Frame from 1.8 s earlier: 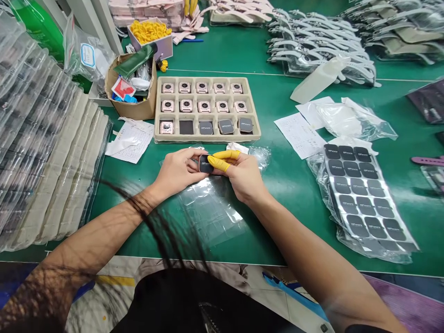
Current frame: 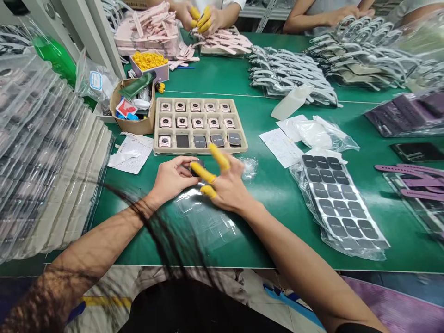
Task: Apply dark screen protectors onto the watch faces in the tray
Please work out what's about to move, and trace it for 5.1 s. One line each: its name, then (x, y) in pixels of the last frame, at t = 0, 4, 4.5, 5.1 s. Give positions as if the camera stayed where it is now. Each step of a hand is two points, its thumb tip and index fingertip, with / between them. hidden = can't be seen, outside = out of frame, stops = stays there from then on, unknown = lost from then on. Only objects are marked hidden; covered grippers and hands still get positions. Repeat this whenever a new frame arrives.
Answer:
pink smartwatch body: (195, 169) (185, 137) stops
pink smartwatch body: (164, 142) hidden hidden (179, 155)
dark screen protector: (195, 169) (185, 137) stops

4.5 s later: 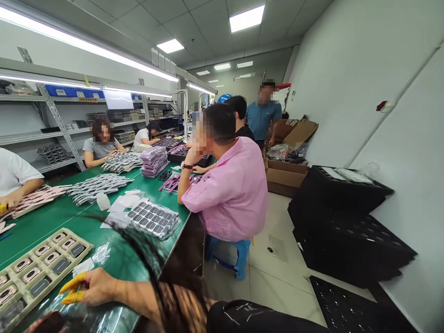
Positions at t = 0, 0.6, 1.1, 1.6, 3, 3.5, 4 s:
pink smartwatch body: hidden outside (43, 324) (50, 324) (42, 326) (49, 319) (52, 320)
small white cleaning cloth: (83, 267) (83, 267) (81, 275) (47, 314) (66, 250) (107, 199) (85, 202)

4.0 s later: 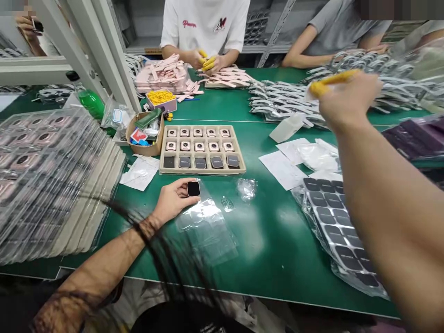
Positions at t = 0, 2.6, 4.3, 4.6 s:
pink smartwatch body: (194, 189) hidden hidden (150, 220)
small white cleaning cloth: (314, 94) (233, 200) stops
left hand: (201, 200)/(197, 182) outside unknown

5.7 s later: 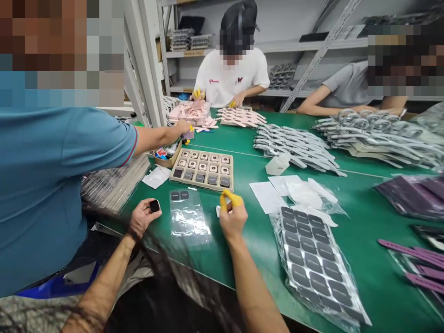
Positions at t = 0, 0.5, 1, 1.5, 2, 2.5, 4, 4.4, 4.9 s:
pink smartwatch body: (154, 206) (160, 207) (201, 199) (197, 199) (199, 199) (202, 198) (183, 182) stops
small white cleaning cloth: (220, 211) (224, 212) (205, 201) (200, 201) (200, 200) (208, 198) (218, 196) stops
left hand: (161, 213)/(153, 202) (167, 212)/(160, 203) (205, 213)/(202, 197) (204, 212)/(201, 198) (204, 208)/(204, 195) (203, 206)/(203, 194) (186, 189)/(184, 178) stops
right hand: (223, 200)/(222, 192) (222, 209)/(217, 211) (206, 199)/(200, 197) (203, 200)/(198, 199) (201, 196)/(204, 195) (204, 195)/(207, 194) (192, 192)/(194, 193) (192, 193)/(191, 194) (193, 193)/(190, 195)

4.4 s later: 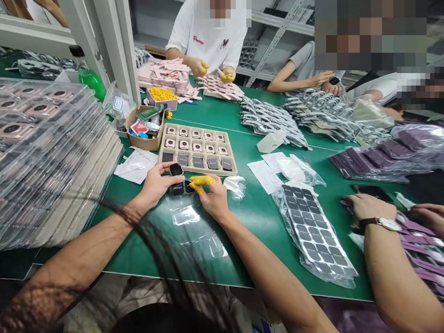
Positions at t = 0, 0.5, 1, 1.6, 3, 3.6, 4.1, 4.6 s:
pink smartwatch body: (176, 170) (174, 169) (183, 181) (190, 191) stops
dark screen protector: (189, 187) (187, 188) (203, 186) (193, 191) stops
left hand: (186, 179)/(175, 166) (184, 178)/(174, 165) (183, 188)/(185, 174) (193, 201)/(194, 186) stops
right hand: (192, 184)/(191, 186) (195, 184)/(191, 188) (204, 183)/(208, 181) (192, 191)/(198, 188) stops

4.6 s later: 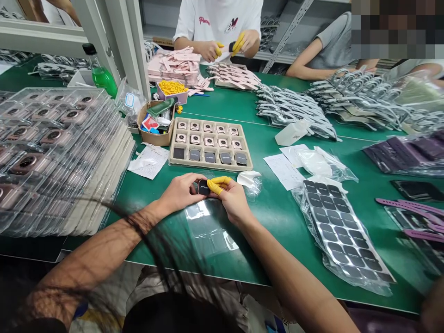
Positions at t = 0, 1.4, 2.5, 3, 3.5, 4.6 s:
right hand: (205, 184)/(211, 183) (214, 181)/(217, 169) (205, 184)/(210, 179) (209, 184)/(213, 182) (207, 184)/(212, 183) (206, 183)/(210, 181)

